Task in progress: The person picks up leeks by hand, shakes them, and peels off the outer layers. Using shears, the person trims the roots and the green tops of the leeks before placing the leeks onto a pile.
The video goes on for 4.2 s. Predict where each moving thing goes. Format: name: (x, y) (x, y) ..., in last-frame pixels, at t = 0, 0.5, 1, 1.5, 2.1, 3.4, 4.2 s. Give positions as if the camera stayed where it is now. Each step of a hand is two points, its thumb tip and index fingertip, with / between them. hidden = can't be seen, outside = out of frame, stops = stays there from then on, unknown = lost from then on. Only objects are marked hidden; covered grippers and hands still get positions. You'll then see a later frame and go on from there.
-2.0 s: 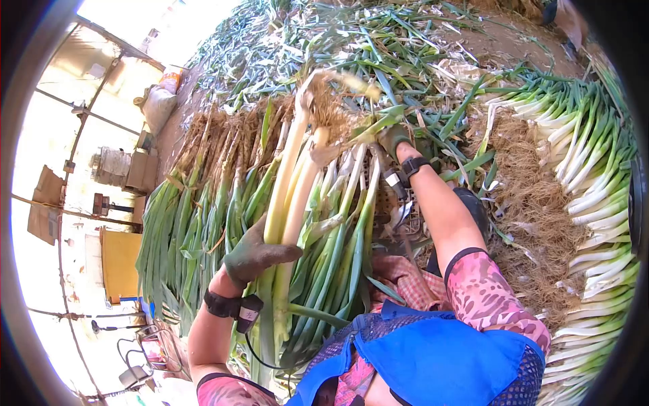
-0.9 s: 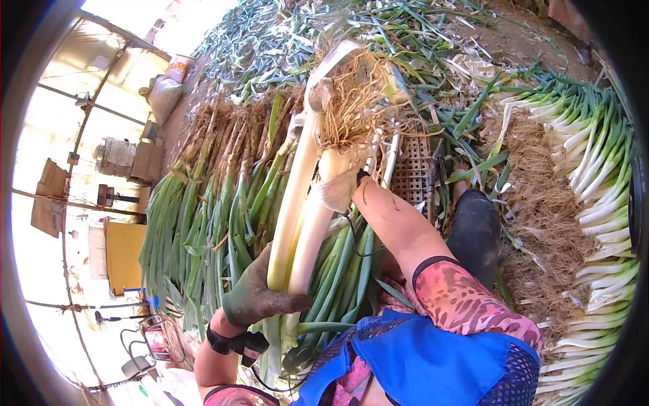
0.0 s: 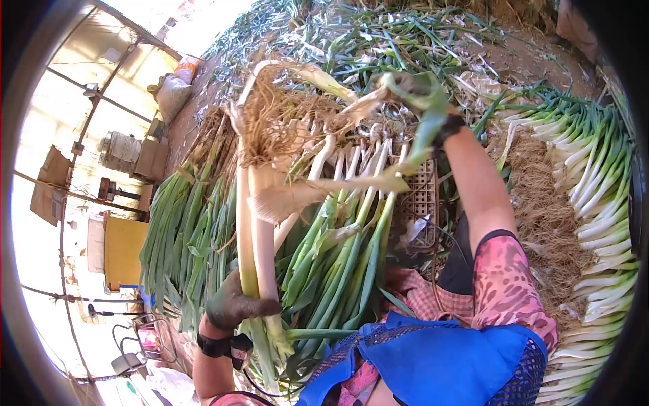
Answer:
bunch of thick leeks: (257, 259) (288, 288) (296, 285) (290, 265) (272, 286) (303, 269) (309, 248)
long green leek leaf with peeled skin: (428, 122) (475, 254) (479, 292) (569, 239) (519, 201) (494, 275) (482, 236)
left hand: (279, 309)/(271, 278) (306, 337)/(301, 297) (318, 316)/(312, 266) (317, 289)/(310, 251) (295, 318)/(293, 277) (318, 265)/(296, 241) (323, 253)/(296, 235)
right hand: (386, 92)/(386, 83) (371, 184)/(355, 170) (352, 235)/(334, 208) (496, 75)/(452, 58) (483, 12)/outside (338, 118)/(369, 104) (382, 67)/(390, 59)

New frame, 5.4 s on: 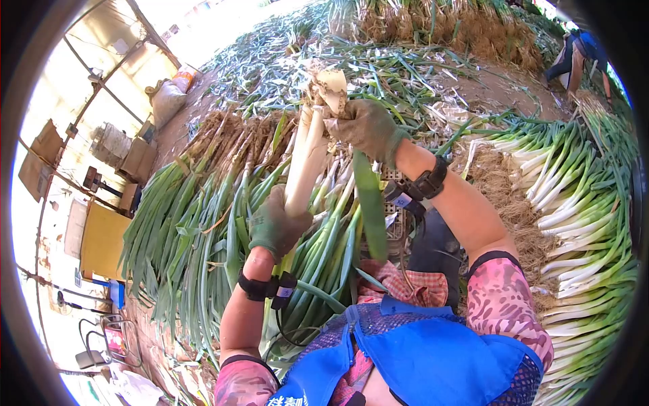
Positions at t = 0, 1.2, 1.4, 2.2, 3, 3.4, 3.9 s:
bunch of thick leeks: (295, 206) (280, 223) (272, 222) (278, 232) (270, 222) (263, 212) (280, 210)
long green leek leaf with peeled skin: (370, 203) (395, 165) (421, 176) (402, 186) (505, 198) (401, 71) hidden
left hand: (308, 215)/(292, 195) (297, 244)/(294, 214) (290, 243)/(285, 218) (290, 265)/(289, 240) (283, 243)/(282, 224) (277, 223)/(274, 201) (292, 210)/(287, 190)
right hand: (326, 128)/(329, 122) (425, 86)/(424, 89) (407, 124)/(404, 103) (360, 123)/(338, 112) (503, 205)/(511, 204) (406, 78)/(425, 50) (299, 140)/(287, 150)

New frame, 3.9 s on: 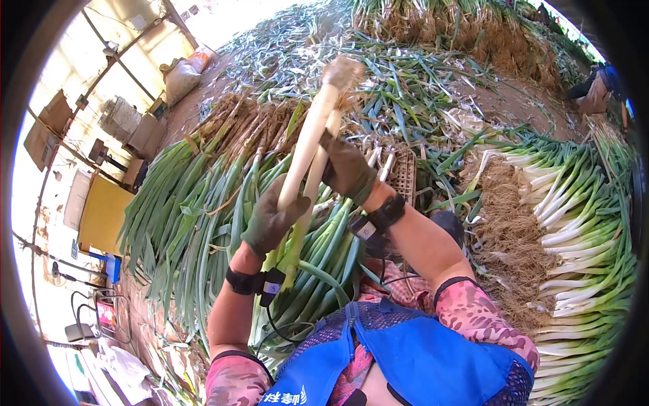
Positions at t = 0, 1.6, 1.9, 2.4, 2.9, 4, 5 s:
bunch of thick leeks: (294, 198) (72, 320) (274, 294) (366, 243) (563, 42) (561, 190) hidden
right hand: (321, 129)/(307, 138) (137, 240)/(93, 226) (266, 249)/(242, 237) (381, 196)/(383, 188) (615, 124)/(615, 126) (546, 185)/(551, 192) (355, 215)/(352, 220)

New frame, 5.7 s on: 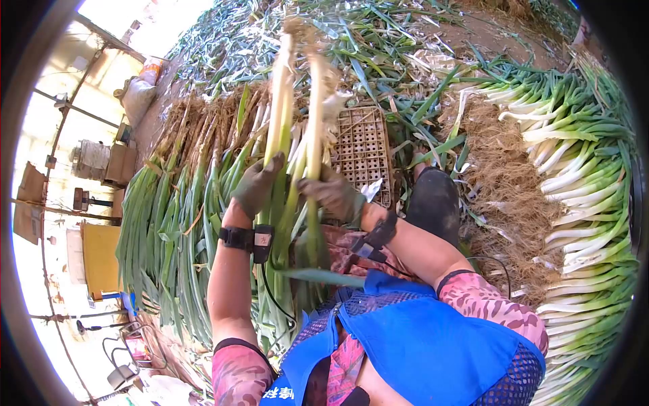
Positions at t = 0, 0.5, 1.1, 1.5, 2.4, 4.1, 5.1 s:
bunch of long leeks: (289, 178) (282, 183) (267, 183) (272, 194) (271, 210) (313, 206) (321, 212)
pale leek skin strips: hidden hidden hidden (323, 208) (420, 60) (365, 18) (358, 48)
left hand: (280, 164)/(282, 163) (282, 175)/(286, 165) (277, 189)/(286, 167) (262, 218)/(292, 190) (287, 228)/(294, 212) (326, 213)/(313, 198) (336, 221)/(325, 203)
right hand: (302, 183)/(298, 173) (281, 199)/(293, 180) (288, 181)/(296, 146) (305, 163)/(285, 141) outside/(438, 6) (357, 44)/(338, 36) (381, 55)/(375, 49)

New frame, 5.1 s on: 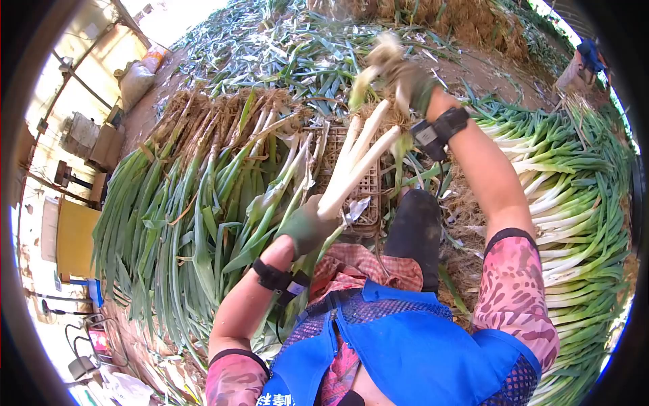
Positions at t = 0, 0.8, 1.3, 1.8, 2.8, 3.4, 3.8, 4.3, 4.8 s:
bunch of long leeks: (322, 213) (139, 184) (63, 249) (76, 288) (495, 16) (550, 183) hidden hidden hidden
bunch of slender leeks: hidden hidden hidden hidden hidden (289, 185) (270, 178) (322, 208) (334, 201)
pale leek skin strips: (375, 71) (420, 123) hidden hidden hidden hidden hidden hidden hidden
left hand: (337, 223)/(326, 206) (129, 165)/(144, 156) (31, 226)/(45, 189) (55, 244)/(67, 230) (171, 76)/(182, 59) (301, 197)/(285, 174) (279, 186)/(271, 180) (310, 191)/(309, 183) (286, 193)/(280, 191)
right hand: (393, 81)/(389, 75) (410, 75)/(412, 61) (258, 278)/(253, 271) (269, 58)/(266, 21) (600, 110)/(615, 107) (537, 175)/(537, 189) (503, 159)/(510, 158) (320, 178)/(315, 181) (345, 169)/(339, 174)

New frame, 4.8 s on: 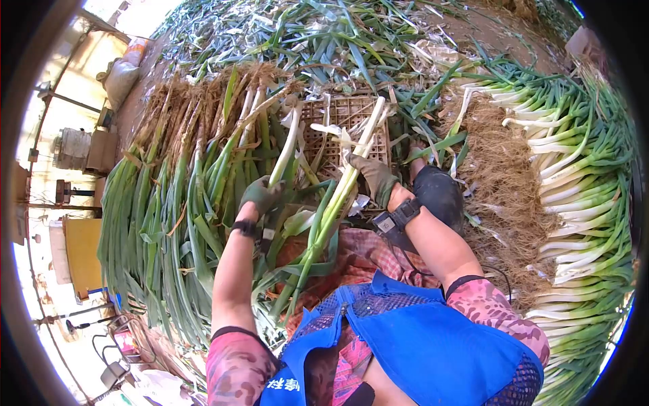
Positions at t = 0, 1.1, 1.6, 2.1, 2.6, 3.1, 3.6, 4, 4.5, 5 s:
bunch of slender leeks: (338, 193) (258, 215) (223, 238) (209, 233) (205, 228) (223, 223) (229, 218) (246, 218) (272, 251) (443, 169)
handful of loose leek leaves and skins: hidden (334, 161) (340, 118) (285, 178) (283, 209) (308, 144) (312, 143) hidden hidden hidden
left hand: (282, 187)/(277, 183) (277, 236)/(274, 212) (239, 258)/(238, 243) (218, 226)/(217, 218) (216, 233)/(216, 223) (235, 232)/(234, 224) (232, 226)/(247, 219) (232, 218)/(257, 216) (285, 268)/(285, 250) (292, 258)/(292, 209)
right hand: (348, 155)/(342, 160) (353, 88)/(354, 64) (405, 20)/(396, 20) (291, 184)/(278, 164) (287, 208)/(291, 203) (300, 174)/(316, 144) (316, 98)/(318, 98) (249, 107)/(248, 100) (320, 159)/(291, 139) (484, 163)/(485, 153)

